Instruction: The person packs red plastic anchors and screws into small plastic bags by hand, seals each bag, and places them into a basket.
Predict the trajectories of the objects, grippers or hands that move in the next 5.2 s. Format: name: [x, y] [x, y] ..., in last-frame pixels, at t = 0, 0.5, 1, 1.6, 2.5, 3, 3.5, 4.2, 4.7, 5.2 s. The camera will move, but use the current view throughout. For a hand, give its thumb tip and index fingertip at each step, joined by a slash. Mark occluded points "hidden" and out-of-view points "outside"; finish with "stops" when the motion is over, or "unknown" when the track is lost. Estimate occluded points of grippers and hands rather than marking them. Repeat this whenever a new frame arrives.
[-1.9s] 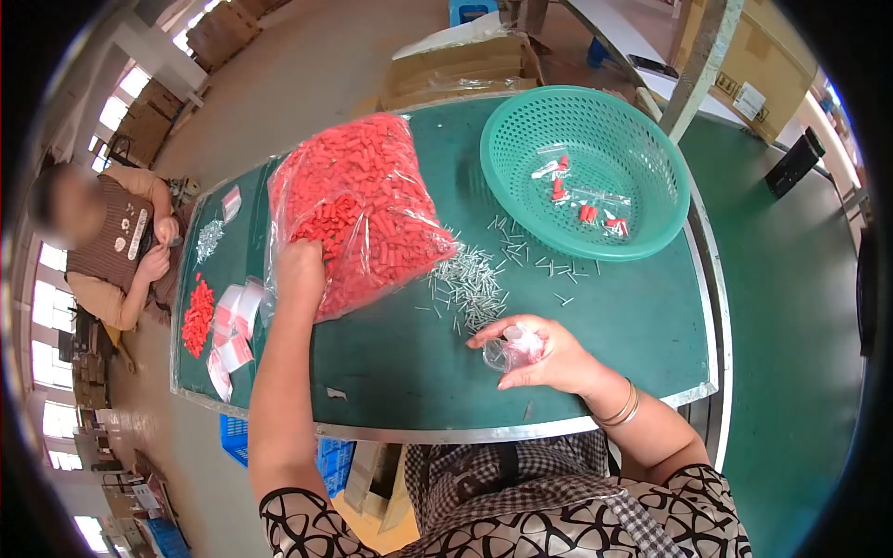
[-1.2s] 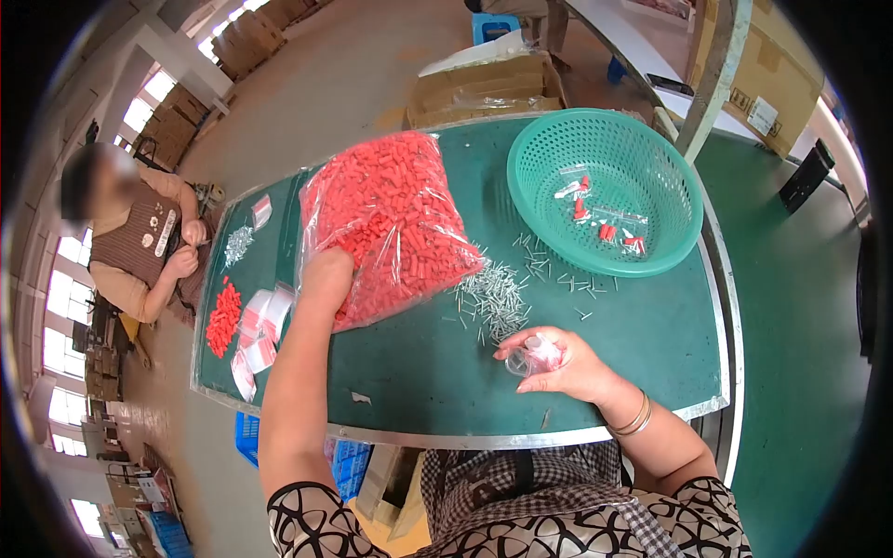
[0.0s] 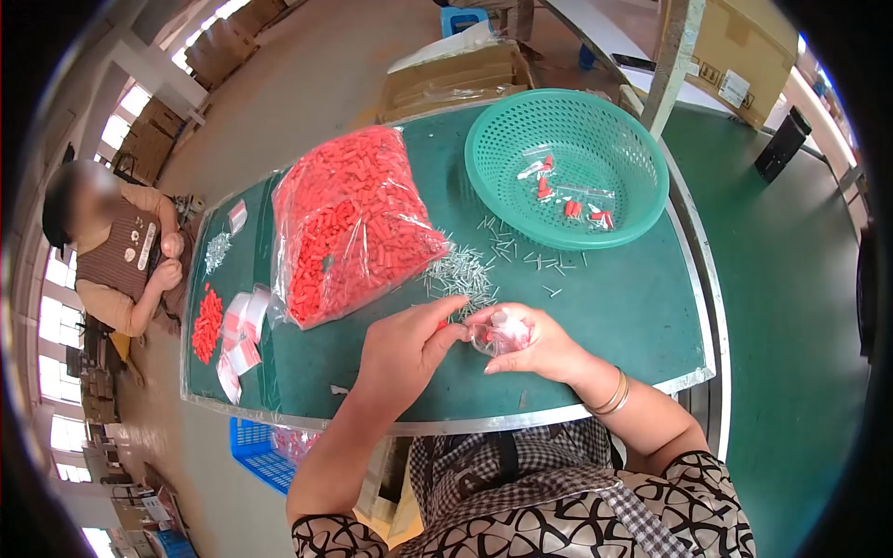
small clear zip bag: [487, 338] [481, 340] [467, 334] [470, 346] [475, 343] [566, 173] stops
bundle of empty zip bags: [513, 329] [517, 329] [516, 327] [519, 328] [514, 324] [551, 274] [524, 322] [527, 305] [516, 309] [536, 294]
pinch of red plastic anchors: [444, 325] [479, 342] [475, 345] [471, 348] [481, 347] [568, 173] stops
left hand: [462, 330]/[462, 297] [464, 339]/[478, 319] [461, 346]/[462, 339] [463, 342]/[459, 332] [454, 345]/[452, 341] [504, 186]/[494, 162] [509, 318]/[508, 306] [500, 325]/[491, 317] [476, 312]/[473, 312] [497, 316]/[480, 300]
right hand: [486, 374]/[470, 322] [489, 375]/[473, 324] [485, 364]/[478, 316] [494, 340]/[495, 334] [490, 337]/[493, 331] [535, 283]/[523, 283] [490, 335]/[491, 327] [508, 304]/[502, 295] [503, 310]/[500, 291] [516, 297]/[515, 279]

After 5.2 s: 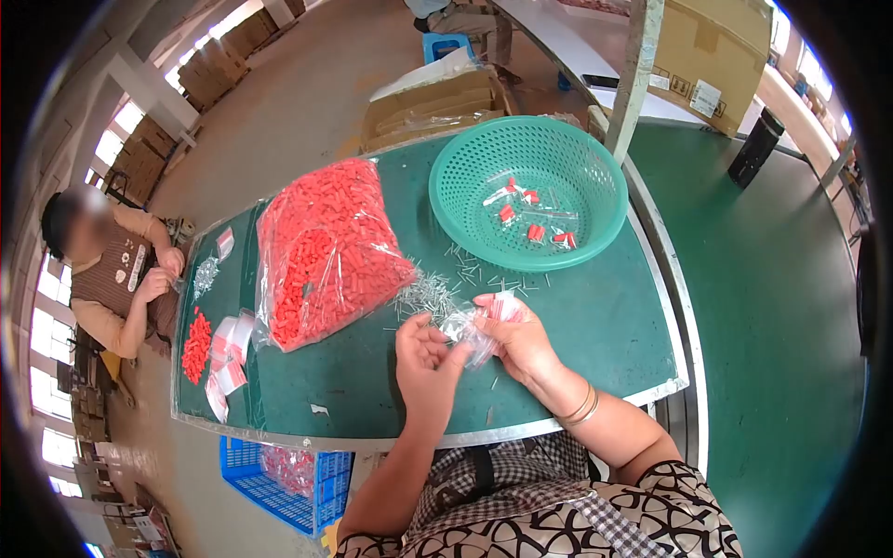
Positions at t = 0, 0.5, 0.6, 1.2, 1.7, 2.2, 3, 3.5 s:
bundle of empty zip bags: [495, 315] [486, 316] [488, 316] [481, 323] [480, 331] [490, 318] hidden hidden
small clear zip bag: hidden hidden hidden [463, 351] [418, 355] hidden hidden hidden
left hand: [456, 337]/[441, 322] [478, 342]/[474, 335] [475, 344]/[469, 338] [449, 343]/[449, 343] [401, 342]/[402, 341] [483, 340]/[477, 331] [351, 430]/[349, 416] [272, 455]/[270, 443]
right hand: [477, 319]/[476, 301] [474, 317]/[468, 304] [475, 316]/[470, 304] [469, 327]/[462, 311] [464, 338]/[457, 323] [471, 370]/[453, 340] [335, 439]/[324, 419] [307, 450]/[300, 435]

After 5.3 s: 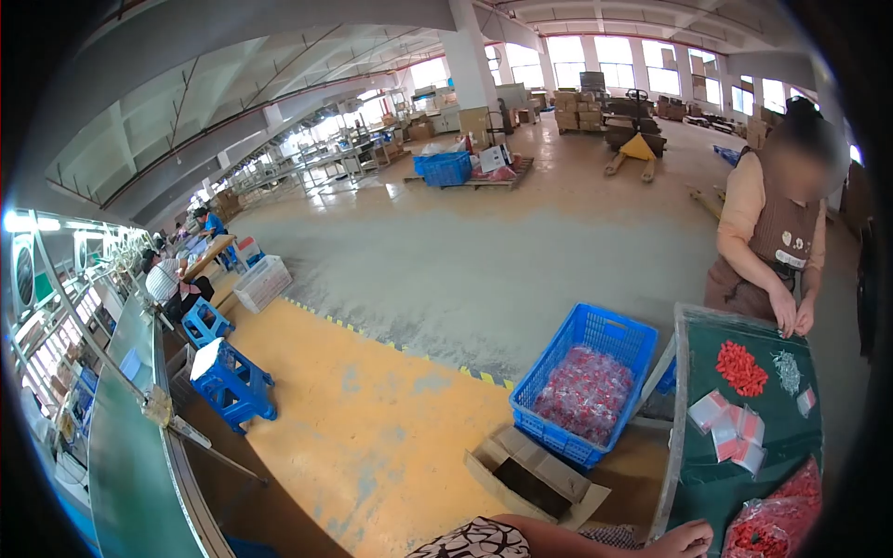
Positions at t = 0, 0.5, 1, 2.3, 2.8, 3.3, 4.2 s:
left hand: [707, 548]/[706, 545] [708, 551]/[706, 547] [703, 554]/[702, 550] outside outside unknown
right hand: outside/[694, 556] outside outside outside outside unknown

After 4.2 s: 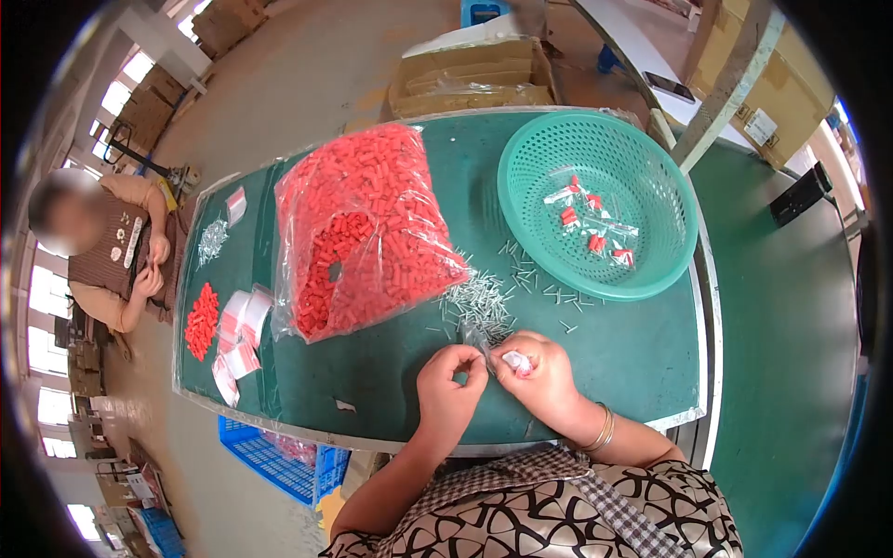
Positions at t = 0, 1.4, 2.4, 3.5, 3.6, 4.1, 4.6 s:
bundle of empty zip bags: [518, 363] [512, 363] [501, 382] stops
small clear zip bag: [480, 346] [483, 339] [479, 381] stops
left hand: [480, 360]/[478, 356] [475, 341]/[465, 311] [482, 392]/[464, 325] [349, 279]/[346, 263] [352, 277]/[350, 259] [349, 281]/[347, 278] [342, 281]/[342, 280]
right hand: [494, 362]/[497, 356] [493, 367]/[490, 338] [485, 409]/[474, 369] stops

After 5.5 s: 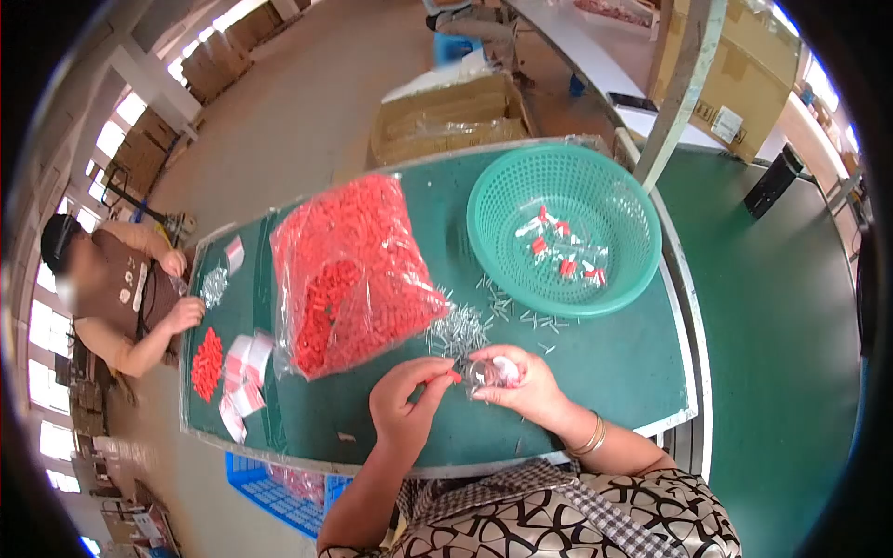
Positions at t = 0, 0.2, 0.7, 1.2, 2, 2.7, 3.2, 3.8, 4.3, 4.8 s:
bundle of empty zip bags: [507, 370] [505, 371] [504, 377] [503, 379] [497, 403] [494, 400] [494, 399] [517, 374] [540, 353] [556, 343]
small clear zip bag: [479, 375] [484, 376] [488, 379] [482, 379] [480, 408] [475, 406] [478, 408] [496, 401] [520, 382] [539, 372]
pinch of red plastic anchors: [455, 375] [460, 376] [473, 378] [484, 380] hidden hidden hidden [487, 412] [511, 391] [538, 379]
left hand: [445, 378]/[445, 368] [470, 381]/[471, 371] [491, 391]/[485, 377] [463, 396]/[472, 381] [476, 421]/[485, 411] [480, 428]/[485, 417] [476, 426]/[473, 414] [413, 388]/[412, 378] [459, 379]/[460, 366] [462, 377]/[462, 373]
right hand: [473, 399]/[471, 360] [475, 399]/[472, 361] [476, 399]/[476, 360] [474, 400]/[475, 362] [480, 444]/[460, 396] [480, 440]/[458, 400] [478, 438]/[457, 401] [510, 413]/[475, 378] [552, 368]/[500, 348] [589, 339]/[531, 330]

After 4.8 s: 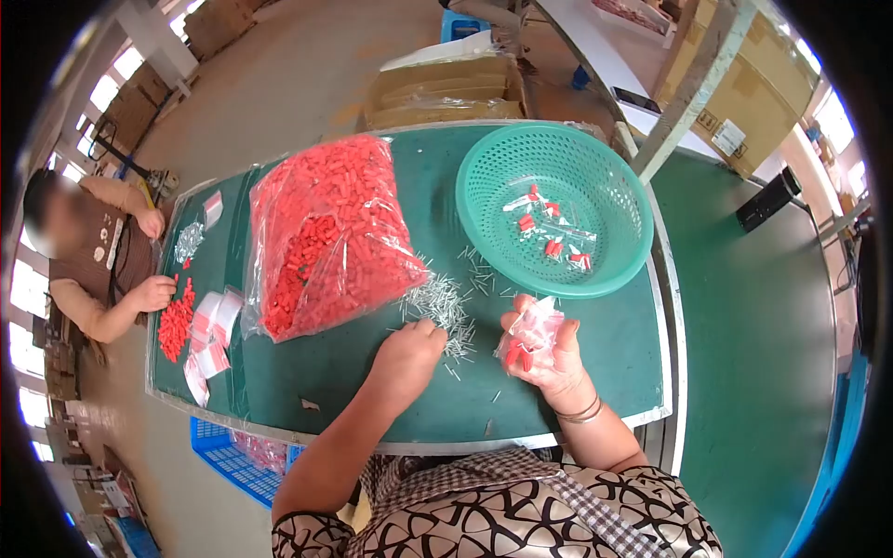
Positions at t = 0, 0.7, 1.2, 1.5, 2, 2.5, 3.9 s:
bundle of empty zip bags: [540, 321] [516, 327] [513, 329] [504, 332] [481, 347] [487, 350] [493, 352]
small clear zip bag: [519, 350] [490, 345] [487, 339] [479, 339] [459, 347] [468, 355] [451, 360]
pinch of red plastic anchors: [518, 357] [481, 353] [486, 339] [476, 337] hidden hidden [452, 367]
left hand: [435, 351]/[435, 346] [443, 336]/[441, 320] [434, 325]/[435, 320] [417, 323]/[419, 319] [424, 339]/[425, 332] [445, 358]/[455, 343] [434, 358]/[433, 352]
right hand: [575, 320]/[514, 305] [511, 355]/[480, 319] [488, 364]/[475, 320] [472, 368]/[467, 325] [452, 375]/[455, 331] [455, 383]/[449, 343] [461, 356]/[461, 355]

